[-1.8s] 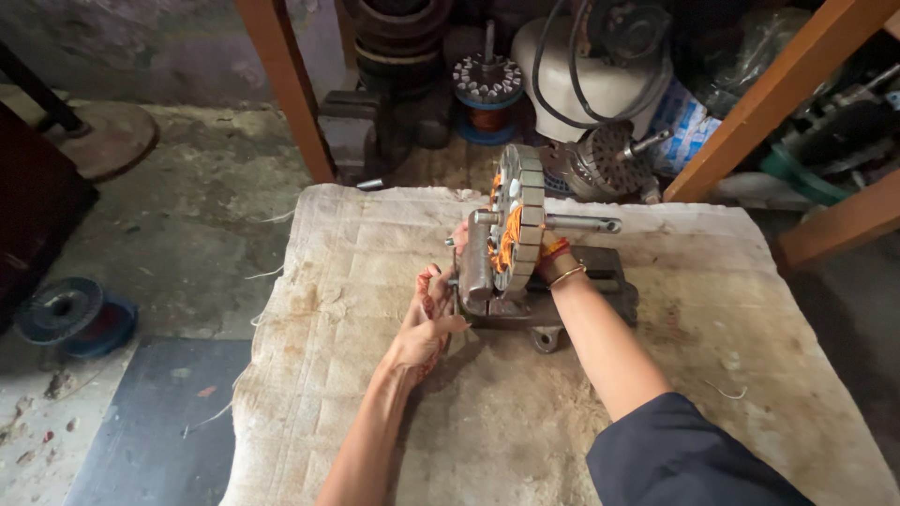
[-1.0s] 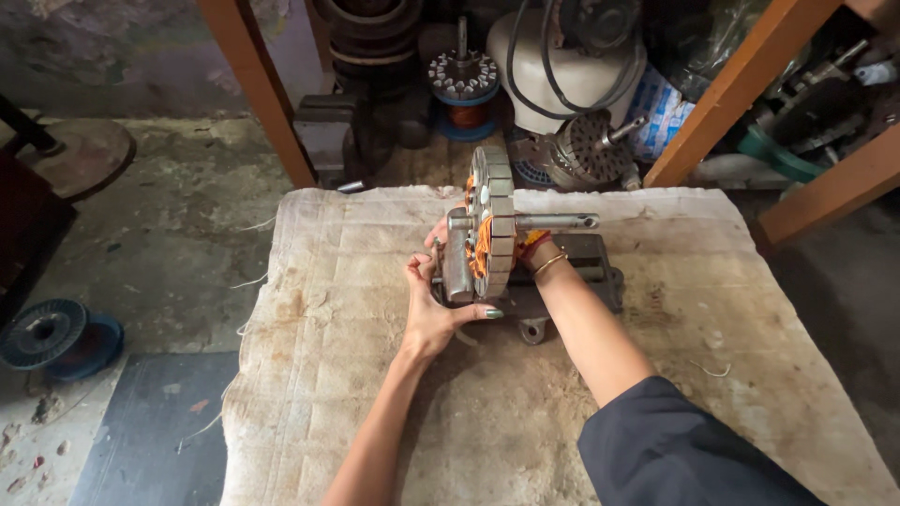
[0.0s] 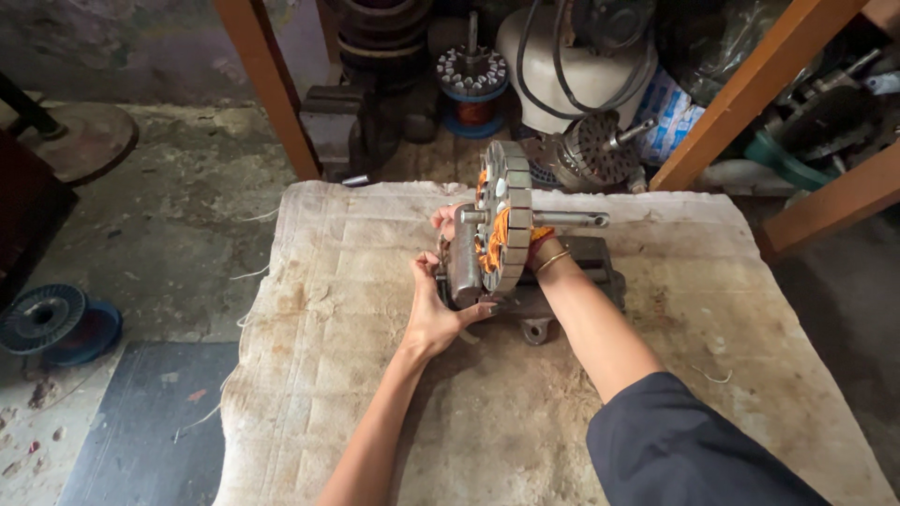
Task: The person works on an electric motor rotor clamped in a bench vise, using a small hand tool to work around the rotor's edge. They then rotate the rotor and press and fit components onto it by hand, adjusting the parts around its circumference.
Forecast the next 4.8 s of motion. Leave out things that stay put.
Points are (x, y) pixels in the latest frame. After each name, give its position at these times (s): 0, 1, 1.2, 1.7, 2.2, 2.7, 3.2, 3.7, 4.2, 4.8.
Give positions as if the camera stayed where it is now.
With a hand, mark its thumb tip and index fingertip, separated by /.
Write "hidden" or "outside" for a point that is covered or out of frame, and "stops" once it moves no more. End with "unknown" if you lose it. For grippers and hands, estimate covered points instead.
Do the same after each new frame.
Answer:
dark metal bench vise: (520, 288) (519, 285) (518, 281) (518, 283) (518, 282) (523, 269) stops
left hand: (491, 306)/(442, 261) (482, 303)/(437, 260) (454, 291)/(422, 252) (413, 260)/(412, 242) (365, 247)/(366, 238) (435, 243)/(439, 223) (431, 237)/(432, 226) (426, 238)/(433, 223) (427, 241)/(433, 230) (432, 233)/(428, 224)
right hand: (481, 189)/(461, 187) (459, 214)/(447, 225) (475, 210)/(463, 217) (470, 203)/(458, 206) (476, 208)/(464, 206) (510, 289)/(512, 274) (438, 310)/(418, 297) (428, 305)/(424, 296) (431, 308)/(425, 297) (435, 306)/(437, 295)

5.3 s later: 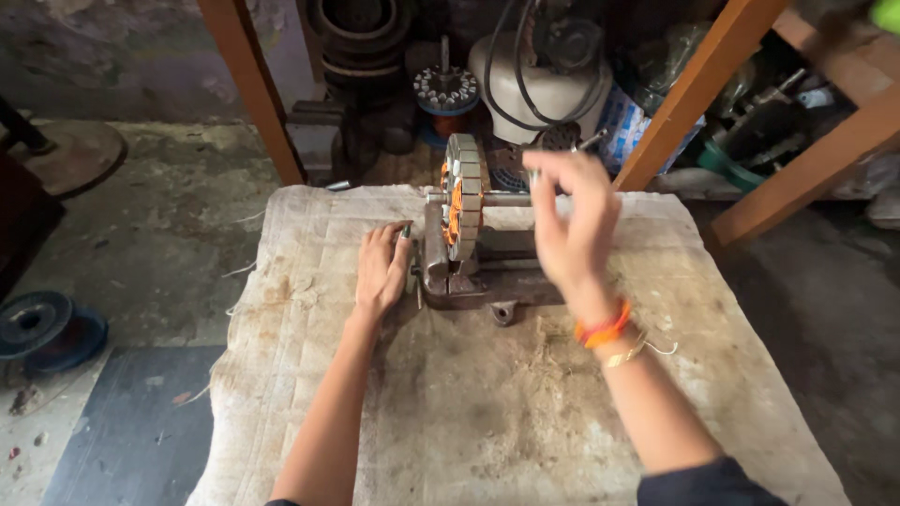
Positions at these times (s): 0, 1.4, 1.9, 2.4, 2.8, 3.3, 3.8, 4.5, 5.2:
motor rotor with copper windings and shaft: (463, 197) (459, 198) (462, 209) (462, 237) (461, 246) (458, 238) (465, 216) (461, 203) (461, 203)
left hand: (407, 238)/(407, 223) (452, 275)/(427, 218) (466, 281)/(431, 218) (469, 283)/(428, 215) (468, 281)/(450, 223) (469, 278)/(458, 239) (470, 275)/(446, 223) (459, 302)/(414, 221) (412, 244)/(409, 227)
right hand: (537, 173)/(528, 161) (498, 151)/(510, 192) (520, 163)/(524, 208) (528, 196)/(523, 239) (533, 208)/(526, 250) (531, 202)/(527, 243) (533, 179)/(533, 222) (568, 153)/(539, 179) (479, 224)/(476, 225)

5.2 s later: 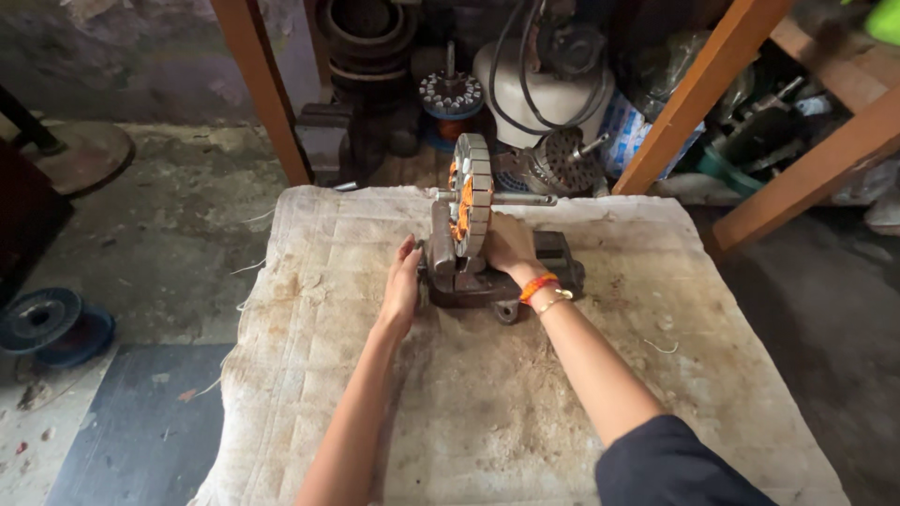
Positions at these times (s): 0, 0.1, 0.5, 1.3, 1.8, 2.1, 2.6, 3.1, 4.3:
left hand: (415, 246)/(412, 229) (413, 239)/(413, 231) (417, 233)/(406, 234) (420, 236)/(415, 245) (436, 201)/(440, 226) (415, 205)/(416, 223) (405, 233)/(400, 247) (398, 231)/(404, 237) (445, 185)/(461, 192)
right hand: (481, 227)/(479, 227) (484, 230)/(490, 239) (481, 242)/(500, 235) (483, 250)/(499, 232) (487, 250)/(502, 230) (487, 248)/(500, 232) (486, 249)/(497, 232) (489, 250)/(501, 231) (489, 250)/(495, 235)

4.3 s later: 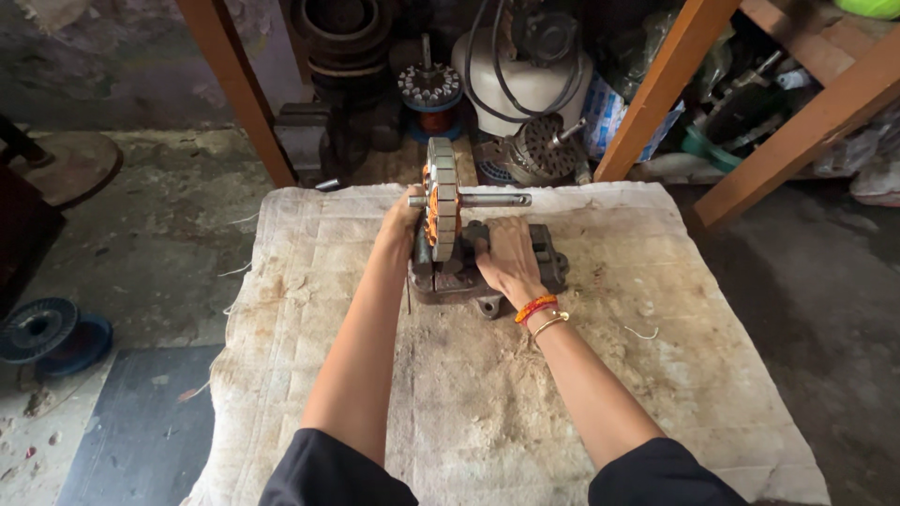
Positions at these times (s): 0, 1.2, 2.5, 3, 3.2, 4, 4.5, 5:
left hand: (433, 178)/(450, 184) (405, 198)/(420, 214) (429, 291)/(397, 262) (428, 291)/(390, 255) (428, 291)/(393, 253) (407, 300)/(390, 252) (414, 298)/(394, 261) (419, 284)/(394, 256)
right hand: (480, 241)/(486, 225) (481, 239)/(486, 227) (474, 228)/(479, 208) stops

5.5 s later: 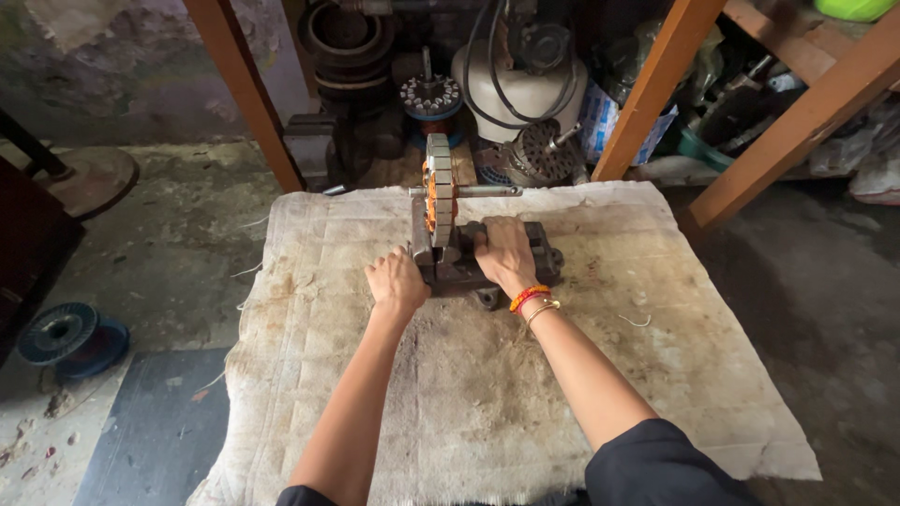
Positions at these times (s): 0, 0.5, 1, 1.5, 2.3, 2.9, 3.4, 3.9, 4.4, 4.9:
left hand: (424, 288)/(399, 261) (423, 291)/(402, 265) (419, 293)/(398, 268) (404, 290)/(387, 268) (418, 288)/(402, 269) (413, 304)/(416, 279) (426, 321)/(413, 280) (429, 313)/(413, 281) (423, 306)/(417, 271) (424, 306)/(414, 271)

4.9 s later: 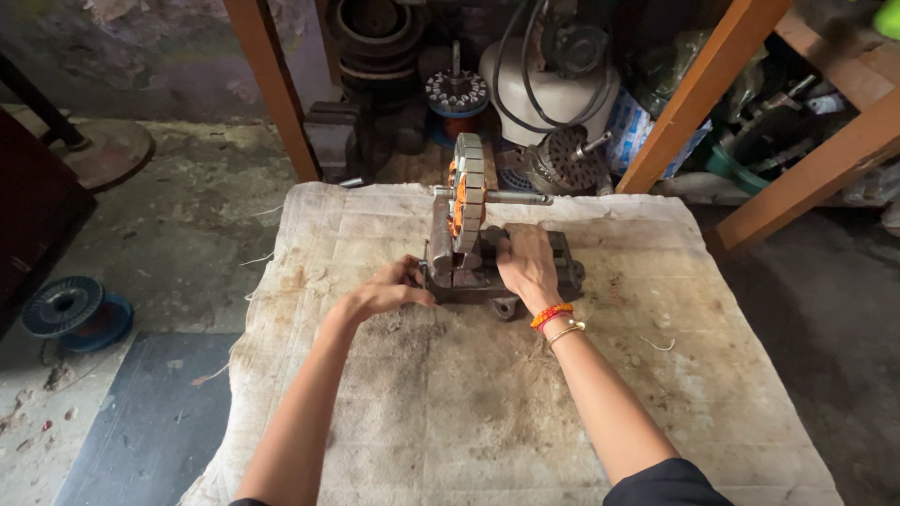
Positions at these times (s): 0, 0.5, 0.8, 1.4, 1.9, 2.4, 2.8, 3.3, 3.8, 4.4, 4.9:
left hand: (432, 306)/(423, 270) (440, 304)/(418, 269) (442, 306)/(415, 272) (441, 302)/(420, 259) (433, 289)/(419, 258) (430, 286)/(419, 261) (429, 266)/(404, 218) (484, 187)/(458, 103) (472, 177)/(473, 131) stops
right hand: (500, 239)/(504, 222) (502, 240)/(504, 224) (505, 241)/(507, 225) (517, 238)/(510, 230) (653, 152)/(628, 134) (496, 220)/(485, 209) (496, 224)/(490, 205) (513, 200)/(503, 194) (509, 183)/(498, 164) (503, 168)/(480, 180) (495, 180)/(483, 176)

